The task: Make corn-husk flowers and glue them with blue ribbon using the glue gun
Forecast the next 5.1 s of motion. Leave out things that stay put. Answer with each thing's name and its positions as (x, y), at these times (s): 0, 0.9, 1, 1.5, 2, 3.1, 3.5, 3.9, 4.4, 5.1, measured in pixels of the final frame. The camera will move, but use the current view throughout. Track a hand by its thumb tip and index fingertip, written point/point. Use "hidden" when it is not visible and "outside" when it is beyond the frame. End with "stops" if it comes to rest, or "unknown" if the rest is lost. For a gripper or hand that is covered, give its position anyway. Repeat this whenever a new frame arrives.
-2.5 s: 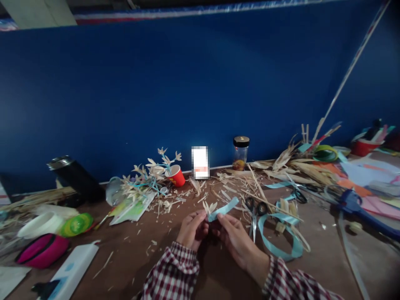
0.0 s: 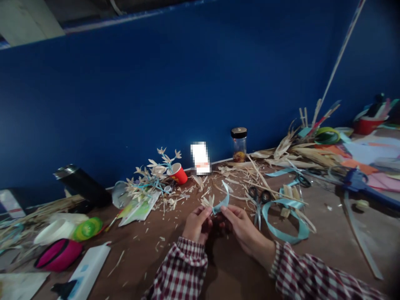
right hand: (222, 207)/(216, 212) (216, 217)/(214, 210) (217, 216)/(214, 210) (220, 213)/(223, 211) (220, 211)/(219, 210) (224, 209)/(219, 215) (224, 210)/(218, 215) (224, 210)/(217, 214) (223, 210)/(217, 216) (218, 217)/(215, 217)

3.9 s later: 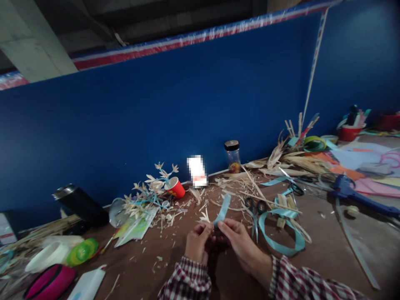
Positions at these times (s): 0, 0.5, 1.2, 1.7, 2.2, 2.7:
left hand: (212, 223)/(211, 229) (212, 222)/(210, 225) (210, 221)/(201, 213) (212, 222)/(203, 213) (215, 223)/(216, 223) (215, 225)/(217, 228)
right hand: (219, 222)/(213, 227) (218, 223)/(213, 229) (213, 230)/(211, 230) (214, 230)/(212, 231) (216, 225)/(218, 223) (217, 224)/(214, 227)

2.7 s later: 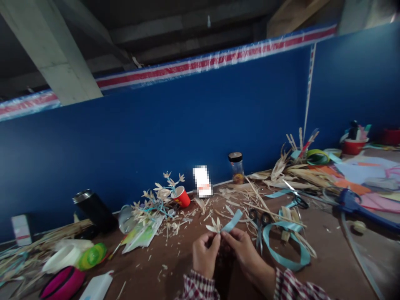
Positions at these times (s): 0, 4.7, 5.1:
left hand: (219, 234)/(222, 237) (217, 232)/(218, 240) (218, 235)/(219, 230)
right hand: (222, 233)/(219, 236) (240, 209)/(235, 199) (227, 221)/(224, 221)

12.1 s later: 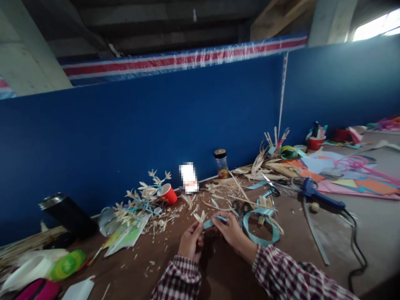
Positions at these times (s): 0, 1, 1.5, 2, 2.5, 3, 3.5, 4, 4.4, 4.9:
corn-husk flower with blue ribbon strip: (204, 222) (207, 227) (208, 225) (208, 227) (207, 227) (209, 230) (207, 233) stops
blue hot glue gun: (314, 193) (314, 193) (314, 193) (313, 192) (341, 178) (293, 211) (238, 235) (226, 233) (224, 235) (222, 234)
left hand: (204, 223)/(202, 224) (210, 229)/(205, 229) (210, 229)/(204, 228) (211, 231)/(206, 231) (209, 229)/(205, 228) (210, 231)/(207, 235) (206, 232)/(205, 235) stops
right hand: (213, 217)/(213, 222) (279, 214)/(273, 213) (335, 214)/(327, 209) (330, 199)/(323, 191) (346, 191)/(342, 187) (293, 224)/(296, 231) (239, 247)/(238, 249) (229, 239)/(233, 250) (228, 240)/(230, 248) (226, 239)/(224, 243)

